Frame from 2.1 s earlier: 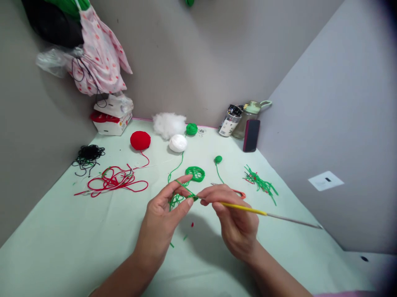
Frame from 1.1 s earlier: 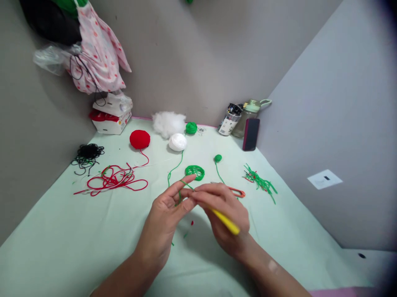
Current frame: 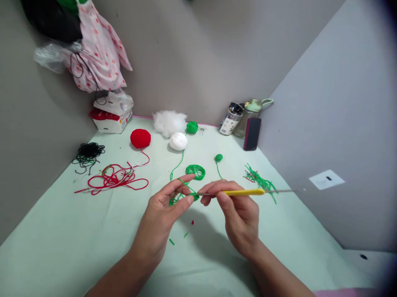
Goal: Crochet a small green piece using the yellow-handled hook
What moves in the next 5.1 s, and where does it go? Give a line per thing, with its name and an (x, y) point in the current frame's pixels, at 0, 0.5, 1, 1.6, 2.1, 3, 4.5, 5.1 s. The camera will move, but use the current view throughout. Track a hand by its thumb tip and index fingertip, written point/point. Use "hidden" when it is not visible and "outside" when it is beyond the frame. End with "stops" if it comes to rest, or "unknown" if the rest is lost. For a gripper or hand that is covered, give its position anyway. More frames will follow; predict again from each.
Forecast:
yellow-handled crochet hook: (242, 193) (232, 223) (220, 230) (233, 183) (242, 215) (229, 210) (243, 197) (242, 188)
small green crochet piece: (195, 197) (195, 200) (190, 196) (196, 195) (194, 197) (196, 198) (192, 194) (188, 190)
right hand: (219, 191)/(207, 194) (210, 201)/(196, 198) (203, 199)/(192, 197) (215, 184)/(206, 187) (213, 201)/(199, 202) (204, 194)/(194, 194) (215, 194)/(203, 193) (215, 189)/(206, 189)

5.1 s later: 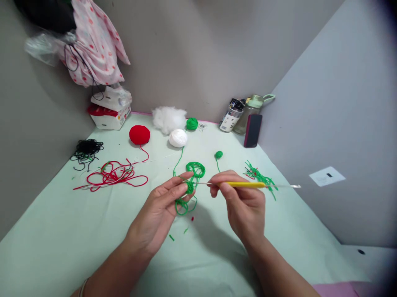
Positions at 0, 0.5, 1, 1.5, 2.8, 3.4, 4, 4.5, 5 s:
yellow-handled crochet hook: (243, 185) (236, 176) (222, 229) (234, 192) (242, 191) (231, 220) (232, 194) (228, 190) (237, 185)
small green crochet piece: (189, 187) (195, 193) (194, 195) (196, 194) (194, 195) (194, 194) (195, 194) (195, 196) (193, 194)
loose green working yarn: (195, 171) (195, 171) (195, 171) (195, 171) (194, 171) (195, 171) (195, 175) (195, 175) (192, 181)
left hand: (193, 184)/(194, 175) (195, 187)/(195, 177) (195, 190)/(192, 173) (198, 188)/(194, 173) (193, 190)/(191, 176) (197, 192)/(192, 177) (198, 190)/(194, 173) (199, 191)/(195, 175) (195, 188)/(193, 177)
right hand: (215, 186)/(207, 186) (219, 178)/(209, 184) (206, 200)/(192, 198) (205, 191)/(196, 189) (217, 191)/(205, 190) (205, 200)/(192, 199) (204, 192)/(194, 190) (208, 187)/(199, 187) (219, 185)/(207, 187)

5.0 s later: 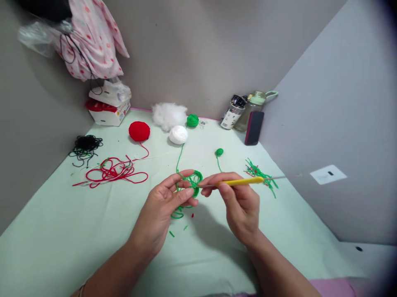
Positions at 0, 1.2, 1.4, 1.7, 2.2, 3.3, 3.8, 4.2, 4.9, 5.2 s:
left hand: (197, 185)/(194, 173) (198, 184)/(196, 172) (197, 184)/(194, 171) (196, 184)/(194, 175) (197, 185)/(183, 162) (194, 184)/(192, 183) (195, 186)/(192, 185) (197, 186)/(195, 183) (195, 186)/(191, 186) (194, 187)/(190, 186)
right hand: (221, 182)/(209, 184) (211, 182)/(201, 184) (215, 181)/(204, 181) (220, 178)/(210, 180) (218, 184)/(206, 184) stops

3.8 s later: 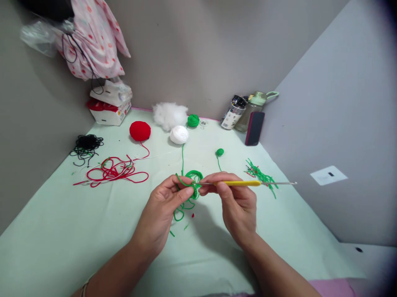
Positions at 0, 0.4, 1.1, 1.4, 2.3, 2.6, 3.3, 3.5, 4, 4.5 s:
yellow-handled crochet hook: (240, 183) (241, 187) (241, 186) (242, 187) (242, 187) (242, 187) (220, 174) (234, 176) (240, 182) (241, 182)
left hand: (196, 185)/(192, 185) (198, 186)/(196, 183) (195, 186)/(191, 185) (195, 187)/(191, 186) (193, 183)/(194, 187) (195, 182)/(195, 186) (200, 190)/(191, 173) (197, 184)/(193, 178) (195, 183)/(191, 185) (193, 183)/(193, 186)
right hand: (219, 182)/(208, 183) (216, 183)/(206, 183) (218, 184)/(207, 185) (218, 183)/(207, 185) (219, 185)/(208, 185) (219, 185)/(208, 186) (212, 174)/(204, 180) (218, 175)/(210, 178) (220, 181)/(210, 182) (222, 181)/(212, 182)

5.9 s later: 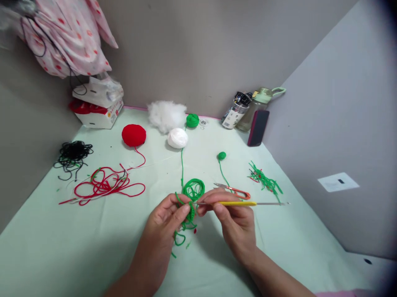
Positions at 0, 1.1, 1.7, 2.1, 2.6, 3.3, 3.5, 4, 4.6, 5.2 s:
yellow-handled crochet hook: (236, 204) (223, 200) (263, 214) (284, 209) (266, 191) (254, 172) (259, 171) (250, 172) (271, 189) (280, 221)
small green crochet piece: (190, 212) (189, 209) (202, 220) (221, 206) (216, 198) (213, 181) (213, 182) (210, 179) (207, 181) (208, 183)
loose green working yarn: (194, 189) (196, 182) (206, 194) (214, 190) (209, 181) (202, 197) (202, 198) (197, 195) (197, 186) (190, 184)
left hand: (192, 202)/(189, 204) (193, 204)/(186, 196) (216, 215)/(189, 173) (237, 204)/(207, 158) (228, 191)/(207, 156) (216, 173)/(208, 157) (217, 173)/(209, 159) (212, 170)/(205, 155) (208, 171)/(200, 154) (209, 176)/(200, 153)
right hand: (215, 203)/(204, 203) (200, 200)/(194, 197) (235, 218)/(221, 214) (251, 199)/(245, 197) (237, 186)/(232, 182) (244, 166)/(230, 171) (248, 166)/(234, 172) (235, 168)/(222, 172) (237, 180)/(224, 180) (236, 193)/(220, 187)

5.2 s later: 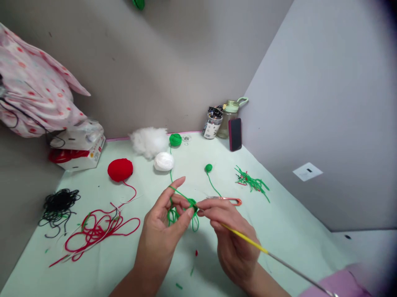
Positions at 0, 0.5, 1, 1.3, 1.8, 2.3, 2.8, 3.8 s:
yellow-handled crochet hook: (247, 239) (213, 261) (233, 208) (243, 211) (229, 191) (212, 252) (237, 206) (225, 200)
loose green working yarn: (177, 215) (176, 215) (180, 221) (185, 231) (184, 223) (184, 227) (184, 222) (188, 225)
left hand: (192, 203)/(182, 180) (195, 206)/(186, 183) (196, 205)/(189, 183) (191, 199)/(192, 186) (193, 203)/(192, 188) (194, 204)/(191, 185) (192, 201)/(187, 184) (200, 205)/(198, 195)
right hand: (214, 218)/(198, 218) (197, 219)/(191, 214) (205, 206)/(196, 208) (211, 207)/(201, 205) (216, 192)/(207, 199) (203, 216)/(190, 213) (213, 201)/(204, 203) (208, 198)/(202, 200)

